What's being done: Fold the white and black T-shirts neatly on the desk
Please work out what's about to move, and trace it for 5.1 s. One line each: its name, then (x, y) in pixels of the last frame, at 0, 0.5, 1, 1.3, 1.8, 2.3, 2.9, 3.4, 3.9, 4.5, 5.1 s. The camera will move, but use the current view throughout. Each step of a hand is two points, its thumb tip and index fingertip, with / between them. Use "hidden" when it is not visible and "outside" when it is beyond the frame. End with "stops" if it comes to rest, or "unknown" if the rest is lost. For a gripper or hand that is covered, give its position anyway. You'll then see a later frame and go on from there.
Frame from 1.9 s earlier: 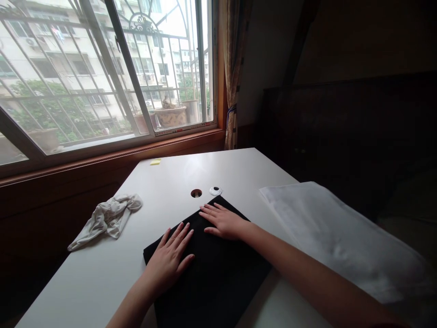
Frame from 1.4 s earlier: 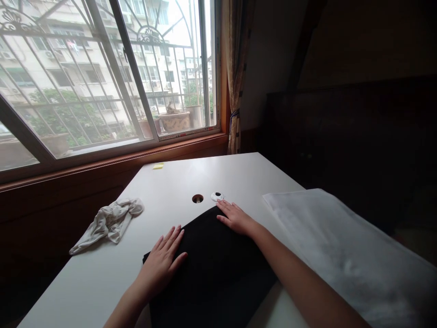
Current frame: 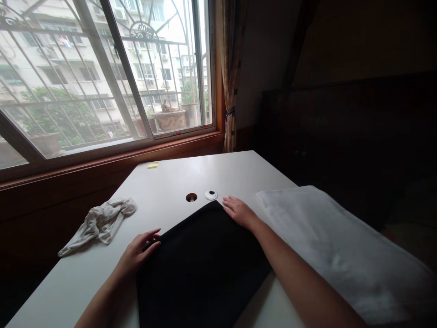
folded black T-shirt: (204, 264) (204, 264) (203, 264) (205, 265) (202, 265) (190, 266) (196, 266) (195, 268) (194, 271) (194, 273) (227, 269)
left hand: (159, 242)/(160, 230) (160, 242)/(162, 231) (161, 243)/(164, 238) (161, 243)/(163, 239) (159, 241)/(158, 233) (151, 238)/(150, 233) (153, 255)/(160, 240) (162, 251)/(164, 234) (165, 248)/(166, 233) (166, 247)/(167, 235) (173, 283)/(173, 262)
right hand: (224, 207)/(220, 201) (224, 208)/(221, 202) (224, 207)/(220, 202) (223, 209)/(220, 202) (234, 230)/(240, 224) (235, 244)/(237, 233) (227, 208)/(232, 209) (229, 206)/(232, 210) (239, 216)/(241, 207) (235, 270)/(236, 268) (259, 250)/(255, 240)

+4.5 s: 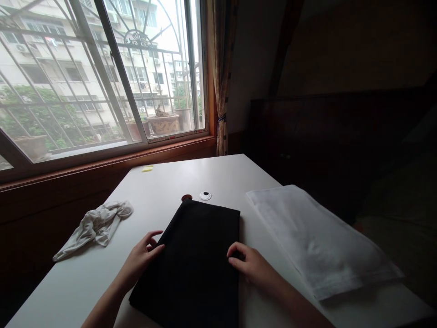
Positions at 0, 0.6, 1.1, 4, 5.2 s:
folded black T-shirt: (192, 265) (221, 259) (221, 254) (321, 233) (316, 232)
left hand: (166, 242)/(165, 233) (174, 273)/(171, 257) (182, 246)/(168, 236) (303, 261)/(302, 249) (201, 229)/(205, 230)
right hand: (228, 260)/(228, 259) (248, 241)/(245, 234) (251, 248)/(245, 243) (362, 234)/(352, 223) (253, 204)/(249, 194)

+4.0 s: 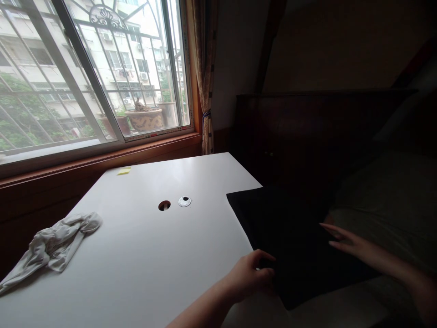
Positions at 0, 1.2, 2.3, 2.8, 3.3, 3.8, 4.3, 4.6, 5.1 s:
left hand: (275, 277)/(275, 262) (171, 247)/(177, 246) (172, 247)/(178, 247) (172, 249)/(179, 248) (173, 249)/(179, 248) (173, 249)/(179, 249) (174, 251)/(180, 250) stops
right hand: (332, 238)/(324, 227) (231, 212)/(228, 199) (227, 208)/(226, 198) (250, 187)/(242, 182) unknown

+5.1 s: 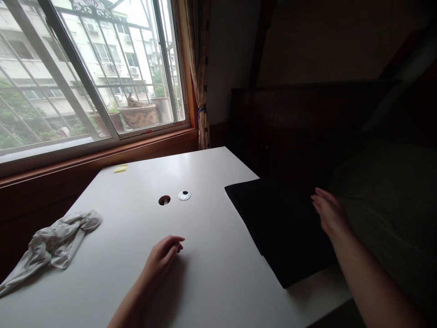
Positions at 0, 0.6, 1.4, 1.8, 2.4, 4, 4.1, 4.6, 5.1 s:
white short-sleeved T-shirt: (53, 243) (53, 243) (53, 243) (97, 243) (163, 242) (179, 252) (179, 252) (176, 269) (177, 287)
left hand: (177, 243)/(184, 242) (179, 244)/(186, 244) (118, 231)/(122, 225) unknown
right hand: (312, 195)/(312, 189) (250, 216)/(244, 208) (208, 242)/(201, 235) (208, 240)/(200, 233) (203, 243)/(195, 231) (214, 239)/(205, 238) (213, 240)/(208, 241) (203, 264)/(195, 263) (202, 238)/(198, 234)

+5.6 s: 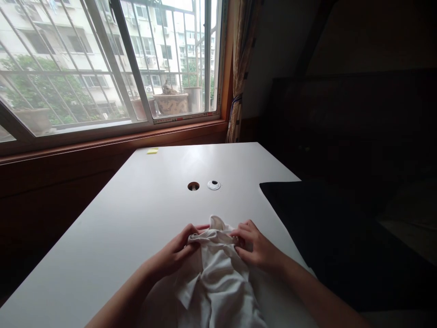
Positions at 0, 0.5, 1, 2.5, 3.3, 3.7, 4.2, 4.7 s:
white short-sleeved T-shirt: (220, 282) (209, 279) (207, 275) (205, 250) (201, 232) (187, 223) (191, 222) (195, 219)
left hand: (199, 242)/(206, 236) (181, 217)/(180, 219) (167, 210)/(166, 214) (116, 190)/(117, 177) (177, 220)/(185, 211) (154, 208)/(159, 202) (178, 234)/(195, 229) (147, 234)/(148, 240)
right hand: (237, 250)/(228, 239) (246, 241)/(254, 241) (258, 225)/(257, 209) (271, 161)/(272, 170) (222, 233)/(218, 215) (212, 218)/(207, 203) (204, 246)/(195, 236) (243, 235)/(242, 240)

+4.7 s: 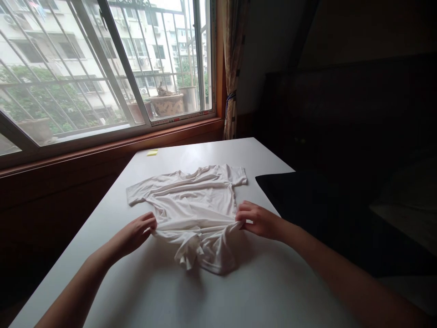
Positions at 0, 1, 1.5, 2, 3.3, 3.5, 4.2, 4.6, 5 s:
white short-sleeved T-shirt: (195, 213) (197, 234) (195, 247) (194, 259) (195, 259) (195, 259) (193, 251) (194, 246) (196, 243)
right hand: (239, 223)/(238, 228) (301, 251)/(292, 252) (334, 276)/(314, 278) (267, 252)/(258, 251) (241, 200)/(243, 192) (242, 200)/(244, 193) (203, 195)/(205, 184) (204, 195)/(202, 188) (203, 195)/(203, 184)

